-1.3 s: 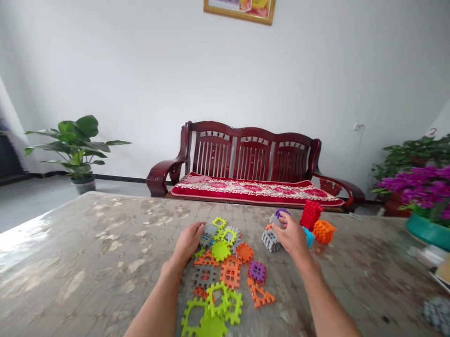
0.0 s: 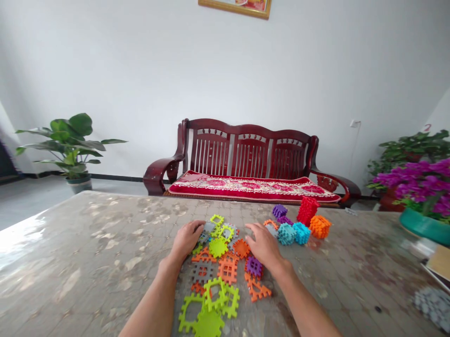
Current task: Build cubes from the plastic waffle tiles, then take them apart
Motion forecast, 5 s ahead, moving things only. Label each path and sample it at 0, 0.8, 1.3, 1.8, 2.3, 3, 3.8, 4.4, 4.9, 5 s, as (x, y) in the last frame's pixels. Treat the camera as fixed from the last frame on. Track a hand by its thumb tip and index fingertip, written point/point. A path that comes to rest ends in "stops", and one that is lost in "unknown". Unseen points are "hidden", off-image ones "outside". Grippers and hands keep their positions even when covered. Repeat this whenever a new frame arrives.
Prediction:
grey waffle tile: (233, 230) (231, 227) (244, 240) (243, 244) (239, 246) (262, 224) (270, 229) (270, 229) hidden hidden
grey waffle tile: hidden hidden (237, 230) (237, 230) (237, 230) (237, 230) (237, 230) (239, 232) (263, 221) (270, 222)
right hand: (249, 236)/(244, 225) (238, 235)/(229, 225) (250, 236)/(248, 230) (247, 252)/(242, 236) (244, 250)/(242, 235) (264, 233)/(268, 219) (249, 238)/(239, 221) (244, 238)/(234, 222) (265, 228)/(269, 213) (271, 226)/(276, 214)

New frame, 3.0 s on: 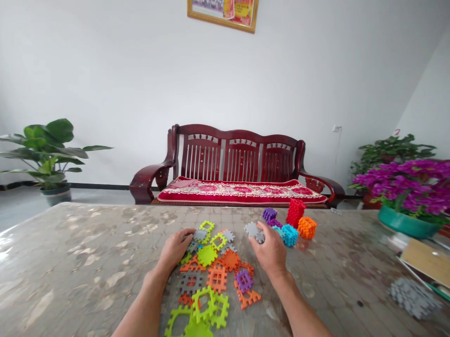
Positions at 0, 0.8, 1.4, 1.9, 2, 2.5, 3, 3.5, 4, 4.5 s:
grey waffle tile: (252, 229) (260, 233) (260, 233) hidden hidden hidden hidden hidden hidden hidden
grey waffle tile: (229, 236) (229, 236) (230, 238) (253, 226) (260, 227) (259, 232) stops
right hand: (254, 238)/(258, 223) (240, 244)/(230, 227) (235, 245)/(225, 229) (255, 232)/(259, 217) (261, 231)/(265, 218) (258, 237)/(265, 225) (242, 249)/(234, 242) (242, 256)/(231, 245) (234, 260)/(224, 242) (240, 250)/(233, 233)

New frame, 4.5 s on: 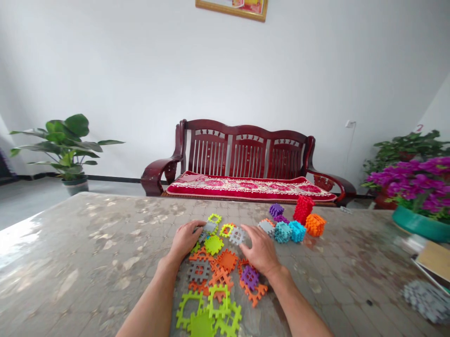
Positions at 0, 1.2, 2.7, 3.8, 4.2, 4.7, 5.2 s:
grey waffle tile: (237, 236) (265, 227) (265, 227) (265, 227) hidden hidden hidden
solid grey waffle tile: (210, 227) (213, 229) (240, 241) (239, 239) (265, 223) (267, 224) (266, 227)
left hand: (200, 229)/(206, 226) (209, 235)/(209, 227) (212, 226)/(212, 219) (207, 229)/(208, 230) (207, 225)/(204, 231) (210, 225)/(207, 228) (210, 224)/(205, 233)
right hand: (246, 243)/(240, 226) (243, 248)/(234, 241) (248, 245)/(237, 236) (246, 242)/(237, 230) (273, 219)/(269, 213) stops

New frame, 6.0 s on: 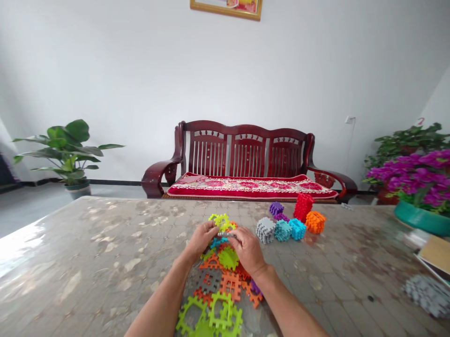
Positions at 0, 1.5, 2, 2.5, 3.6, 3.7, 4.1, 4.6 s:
grey perforated waffle tile: (225, 234) (238, 242) (256, 222) (272, 220) (277, 250) (275, 250) (271, 246) (265, 238)
left hand: (221, 228)/(219, 234) (198, 238)/(207, 234) (202, 236)/(207, 234) stops
right hand: (232, 238)/(226, 236) (240, 248)/(235, 233) (255, 226)/(256, 214) (271, 220)/(275, 213) (275, 254)/(280, 247) (274, 255)/(279, 248) (270, 251)/(274, 245) (264, 242)/(268, 238)

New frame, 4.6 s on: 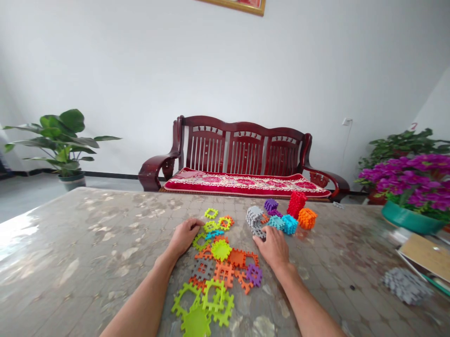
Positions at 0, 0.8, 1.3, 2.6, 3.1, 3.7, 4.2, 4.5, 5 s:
grey window waffle tile: (203, 269) (203, 269) (203, 269) (203, 269) (201, 248) (202, 233) (226, 233) (247, 227) (258, 228)
lime square-frame waffle tile: (187, 299) (187, 299) (185, 303) (184, 275) stops
solid lime waffle tile: (196, 320) (196, 320) (196, 321) (204, 265) stops
left hand: (198, 228)/(203, 227) (198, 227)/(203, 226) (196, 224)/(201, 220) (199, 243)/(198, 237) (191, 260)/(203, 241) (209, 229)/(206, 231) (226, 232)/(219, 231) (211, 215)/(208, 217) (184, 221)/(185, 220)
right hand: (257, 236)/(262, 233) (224, 289)/(225, 245) outside/(188, 287) (244, 234)/(238, 230) (243, 234)/(236, 235) (238, 238)/(235, 231) (229, 245)/(227, 226) (245, 234)/(250, 221) (256, 234)/(262, 224)

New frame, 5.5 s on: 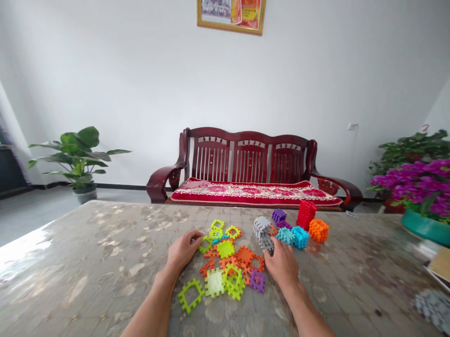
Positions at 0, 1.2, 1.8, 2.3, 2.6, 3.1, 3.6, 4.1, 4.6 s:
left hand: (200, 239)/(201, 240) (193, 245)/(204, 234) (193, 246)/(206, 238) (194, 246)/(206, 241) (202, 245)/(208, 239) (202, 247)/(209, 237) (201, 245)/(208, 236) stops
right hand: (268, 250)/(269, 240) (256, 257)/(249, 249) (253, 262)/(245, 248) (253, 260)/(247, 251) (250, 266)/(248, 263) (244, 266)/(241, 249) (256, 243)/(253, 256) (256, 246)/(252, 242) (247, 264)/(245, 252)

